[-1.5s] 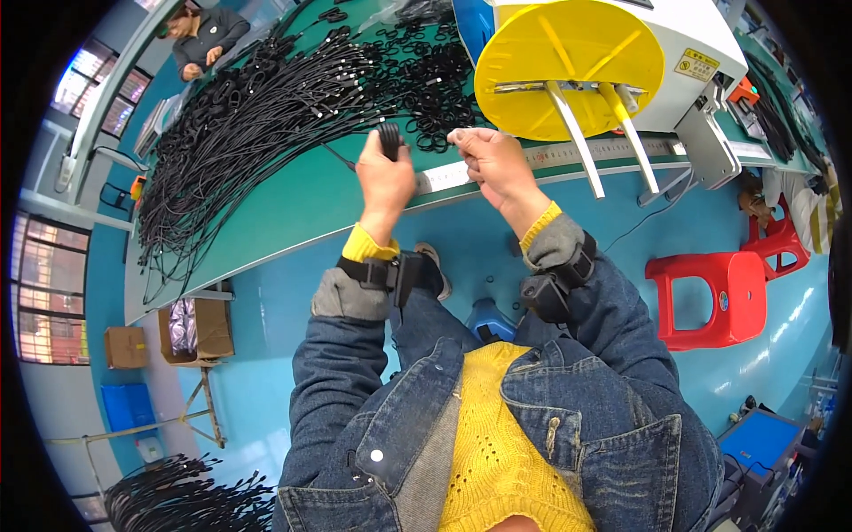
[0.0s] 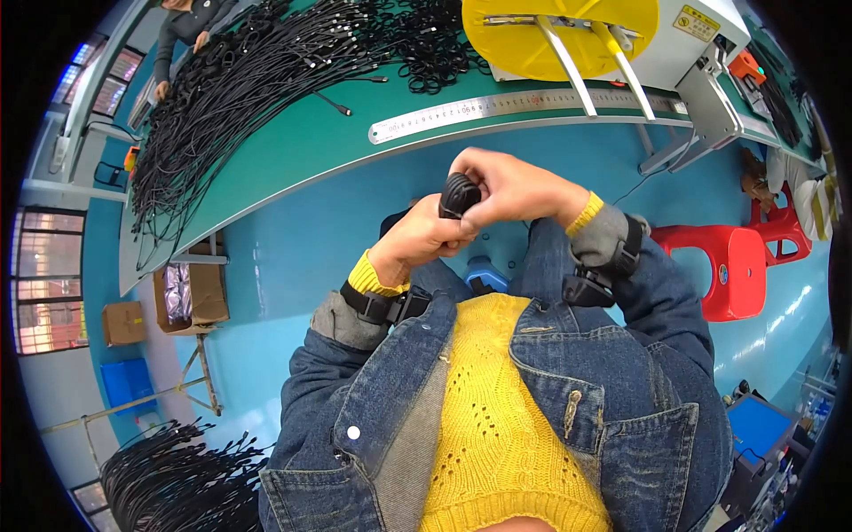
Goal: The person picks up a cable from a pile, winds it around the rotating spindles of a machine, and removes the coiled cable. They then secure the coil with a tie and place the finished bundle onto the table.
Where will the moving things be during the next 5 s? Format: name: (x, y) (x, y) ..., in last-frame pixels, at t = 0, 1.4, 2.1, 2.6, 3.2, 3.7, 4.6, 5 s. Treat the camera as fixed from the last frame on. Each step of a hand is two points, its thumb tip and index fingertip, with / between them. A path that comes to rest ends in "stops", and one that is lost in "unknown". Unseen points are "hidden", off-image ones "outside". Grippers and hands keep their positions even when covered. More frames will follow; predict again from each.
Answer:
black cable: (458, 196) (453, 210) (352, 155) (292, 128) hidden hidden hidden hidden
black cable: hidden hidden hidden hidden (303, 92) (275, 61) (573, 46) (550, 31)
left hand: (479, 239)/(480, 226) (458, 203)/(466, 202) (479, 236)/(468, 226) (303, 149)/(306, 157) (306, 97)/(301, 93) (273, 64)/(278, 62) (545, 46)/(546, 52) (539, 37)/(541, 34)
right hand: (471, 217)/(456, 194) (451, 177)/(458, 188) (426, 209)/(448, 203) (438, 207)/(451, 219) (474, 230)/(481, 228) (500, 222)/(502, 206) (615, 77)/(626, 66) (606, 64)/(610, 63)

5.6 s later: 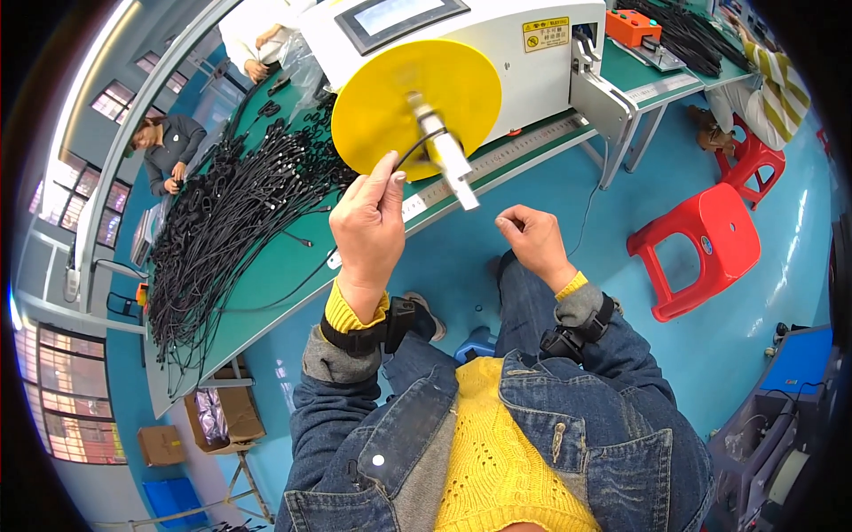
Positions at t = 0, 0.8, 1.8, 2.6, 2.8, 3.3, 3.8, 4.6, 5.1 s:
black cable: (415, 145) (453, 148) (461, 161) (478, 316) (454, 322) (433, 317) (372, 336) (372, 297) (417, 306)
black elastic tie: hidden hidden hidden hidden hidden hidden hidden (387, 294) (442, 285)
left hand: (399, 175)/(392, 156) (437, 173)/(429, 137) (443, 170)/(418, 134) (475, 312)/(462, 294) (470, 327)/(475, 309) (451, 336)/(449, 338) (386, 337)/(395, 336) (379, 294)/(390, 294) (433, 306)/(437, 312)
right hand: (502, 220)/(502, 219) (482, 178)/(486, 167) (459, 179)/(461, 122) (477, 306)/(482, 290) (455, 312)/(458, 298) (435, 320)/(426, 307) (370, 293)/(365, 285) (384, 286)/(386, 294) (442, 295)/(436, 290)

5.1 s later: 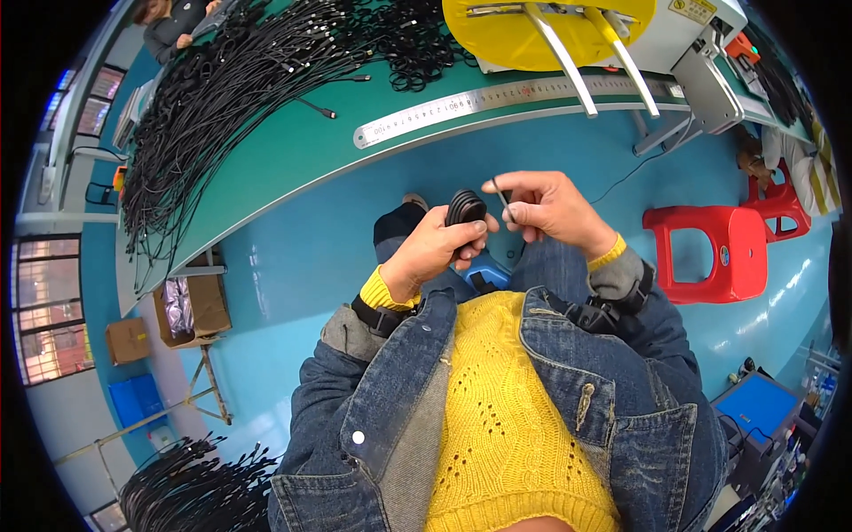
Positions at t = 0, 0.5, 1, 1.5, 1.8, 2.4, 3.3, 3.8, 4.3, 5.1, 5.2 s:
black cable: (465, 215) (434, 220) (326, 164) (245, 128) hidden hidden hidden hidden hidden hidden hidden
black cable: hidden hidden hidden hidden hidden (204, 76) (538, 19) (535, 21) (562, 35) (610, 48) (612, 49)
black elastic tie: (503, 199) (434, 225) hidden hidden hidden hidden hidden hidden hidden hidden hidden
left hand: (485, 220)/(486, 229) (462, 246)/(471, 217) (486, 247)/(476, 238) (259, 129)/(275, 133) (232, 99)/(230, 100) (207, 84)/(206, 76) (515, 35)/(514, 19) (505, 46)/(504, 31) (508, 65)/(509, 44) (601, 71)/(619, 39) (613, 76)/(630, 47)
right hand: (503, 211)/(492, 203) (493, 208)/(484, 207) (442, 229)/(468, 213) (494, 246)/(502, 253) (498, 243)/(504, 247) (513, 234)/(513, 231) (612, 70)/(620, 68) (595, 112)/(605, 131) (578, 177)/(585, 189) (613, 90)/(614, 89) (606, 83)/(606, 86)

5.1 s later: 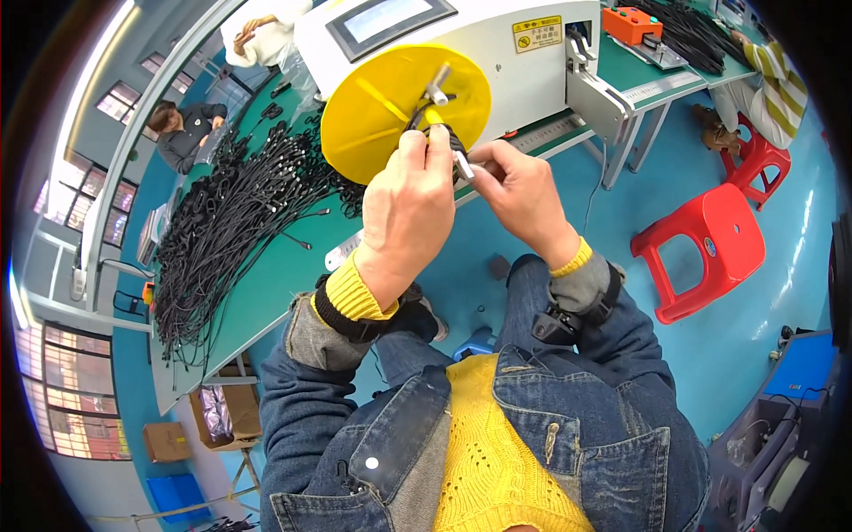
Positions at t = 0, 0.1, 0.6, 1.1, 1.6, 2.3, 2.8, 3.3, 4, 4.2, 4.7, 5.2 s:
black cable: (449, 140) (451, 139) (436, 145) (447, 151) (444, 152) (443, 162) (452, 160) (466, 179) (456, 271) (442, 278) (425, 295) (410, 319)
left hand: (443, 166)/(442, 133) (452, 165)/(452, 135) (444, 180)/(434, 186) (455, 196)/(411, 101) (445, 179)/(400, 121) (435, 183)/(410, 171) (445, 180)/(429, 166) (452, 197)/(440, 185) (441, 284)/(434, 281) (430, 291)/(422, 287) (428, 302)/(433, 287) (415, 296)/(430, 312)
right hand: (470, 170)/(476, 167) (463, 167)/(469, 168) (481, 163)/(483, 159) (485, 168)/(488, 166) (467, 169)/(467, 107) (440, 183)/(457, 147) (438, 178)/(455, 160) (455, 194)/(465, 175) (462, 274)/(462, 257) (452, 277)/(454, 263) (436, 289)/(433, 278) (418, 294)/(415, 283)

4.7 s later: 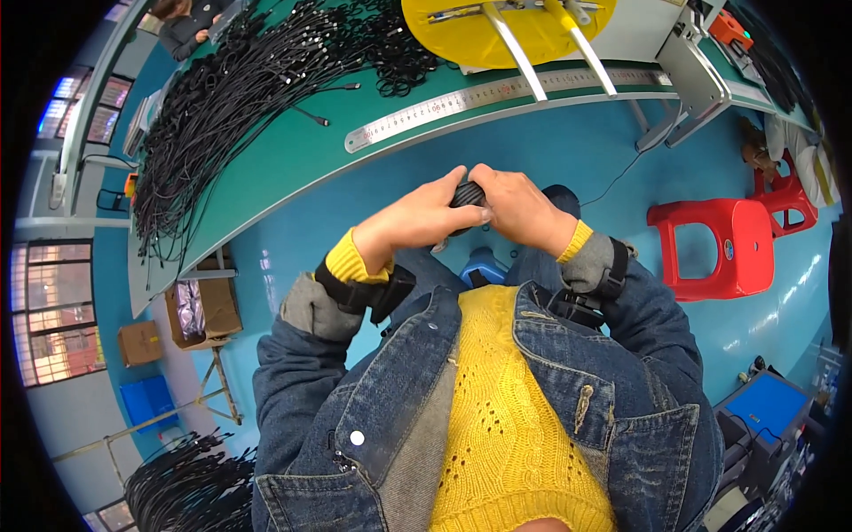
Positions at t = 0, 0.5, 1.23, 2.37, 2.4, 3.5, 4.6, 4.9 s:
black cable: (466, 201) (441, 225) (427, 220) (367, 81) (369, 81) (356, 124) (431, 183) (429, 179)
black elastic tie: hidden hidden hidden (403, 99) (405, 99) (408, 137) hidden hidden
left hand: (472, 210)/(475, 194) (457, 200)/(468, 222) (448, 229)/(444, 232) (403, 83)/(393, 81) (402, 83)/(392, 81) (393, 136)/(388, 122) (393, 137)/(457, 179) (393, 138)/(446, 176)
right hand: (480, 197)/(479, 184) (455, 198)/(454, 185) (429, 209)/(426, 194) (408, 83)/(407, 80) (412, 80)/(411, 81) (418, 135)/(407, 136) (438, 149)/(444, 143) (437, 171)/(443, 160)

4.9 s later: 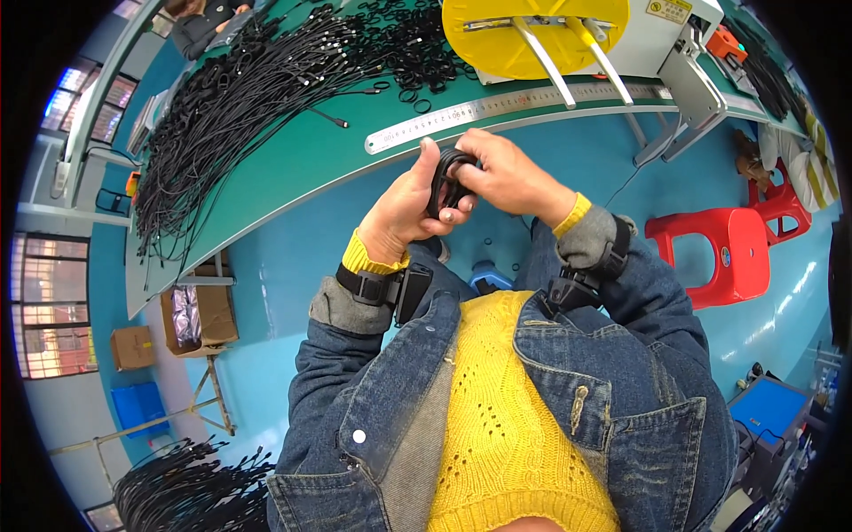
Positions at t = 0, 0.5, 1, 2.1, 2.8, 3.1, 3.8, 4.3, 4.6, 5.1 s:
black cable: (451, 181) (462, 202) (412, 195) hidden hidden hidden hidden hidden hidden hidden
black cable: hidden hidden hidden (280, 133) (239, 83) (388, 153) (533, 41) (529, 35) (526, 30) (562, 52)
left hand: (419, 139)/(468, 179) (486, 221)/(480, 216) (403, 170)/(436, 189) (281, 135)/(276, 135) (238, 81)/(238, 71) (366, 164)/(376, 147) (519, 48)/(522, 34) (509, 50)/(509, 34) (506, 48)/(507, 31) (518, 72)/(524, 49)
right hand: (459, 174)/(463, 164) (454, 178)/(468, 175) (481, 151)/(489, 170) (514, 233)/(519, 240) (538, 212)/(536, 214) (596, 169)/(601, 130) (604, 73)/(608, 58) (598, 98)/(599, 94) (589, 191)/(589, 190) (583, 208)/(581, 207)

